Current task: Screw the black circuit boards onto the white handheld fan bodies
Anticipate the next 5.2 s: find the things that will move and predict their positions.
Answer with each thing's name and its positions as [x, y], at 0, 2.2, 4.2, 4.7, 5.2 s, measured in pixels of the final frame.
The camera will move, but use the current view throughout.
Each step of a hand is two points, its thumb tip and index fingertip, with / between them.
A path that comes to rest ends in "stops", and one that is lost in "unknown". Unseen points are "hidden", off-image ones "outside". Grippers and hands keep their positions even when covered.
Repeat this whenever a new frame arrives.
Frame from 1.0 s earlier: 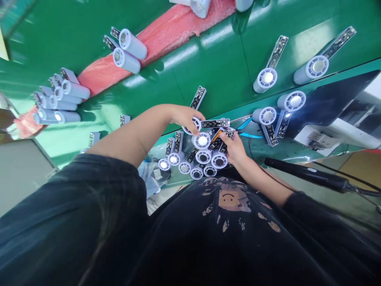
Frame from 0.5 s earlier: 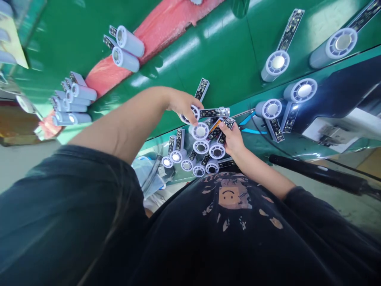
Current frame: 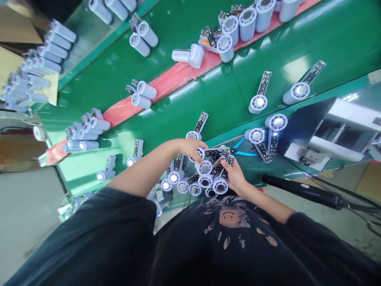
white fan body with circuit board: [206, 153] [201, 153] [196, 144] stops
white fan body with circuit board: [223, 178] [215, 170] stops
right hand: [223, 157]/[219, 155] [215, 163]/[218, 154] [232, 189]/[226, 180] [240, 195]/[237, 184] [324, 176]/[331, 153]

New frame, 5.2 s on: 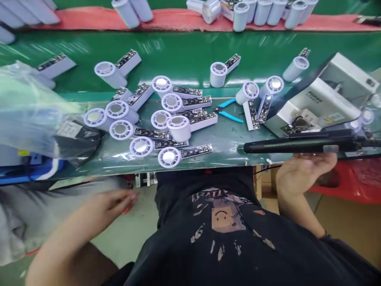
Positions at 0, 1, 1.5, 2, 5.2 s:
black electric screwdriver: [295, 146] [312, 145] [327, 145] outside hidden
white fan body with circuit board: [180, 155] [187, 161] [190, 159] [205, 151] [208, 150]
left hand: [145, 195]/[149, 196] [207, 156]/[209, 157] [214, 159]/[211, 156] [225, 151]/[222, 151] [226, 155]/[229, 156]

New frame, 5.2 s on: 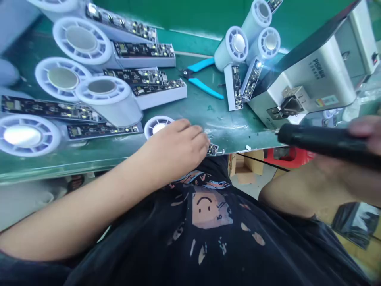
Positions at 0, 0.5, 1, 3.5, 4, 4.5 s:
white fan body with circuit board: [176, 137] [180, 137] [178, 138] [187, 135] [186, 136] [179, 138]
left hand: [199, 145]/[204, 145] [193, 166]/[199, 152] [194, 160]/[197, 155] [193, 161]/[198, 154] [193, 161]/[201, 148] [191, 163]/[199, 152]

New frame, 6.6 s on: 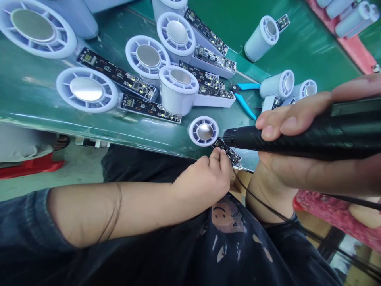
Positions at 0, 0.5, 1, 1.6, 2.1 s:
left hand: [220, 166]/[226, 154] [220, 166]/[225, 154] [218, 175]/[217, 161] [218, 180]/[213, 159] [219, 182]/[213, 160]

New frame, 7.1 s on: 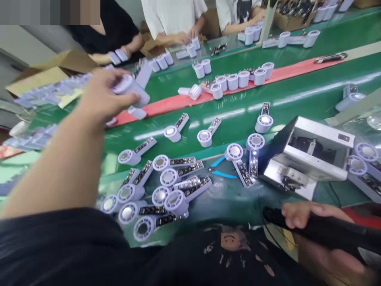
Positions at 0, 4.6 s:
black electric screwdriver: [324, 230] outside
white fan body with circuit board: [155, 224] [214, 235]
left hand: [142, 93]/[131, 83] [218, 247]/[229, 233]

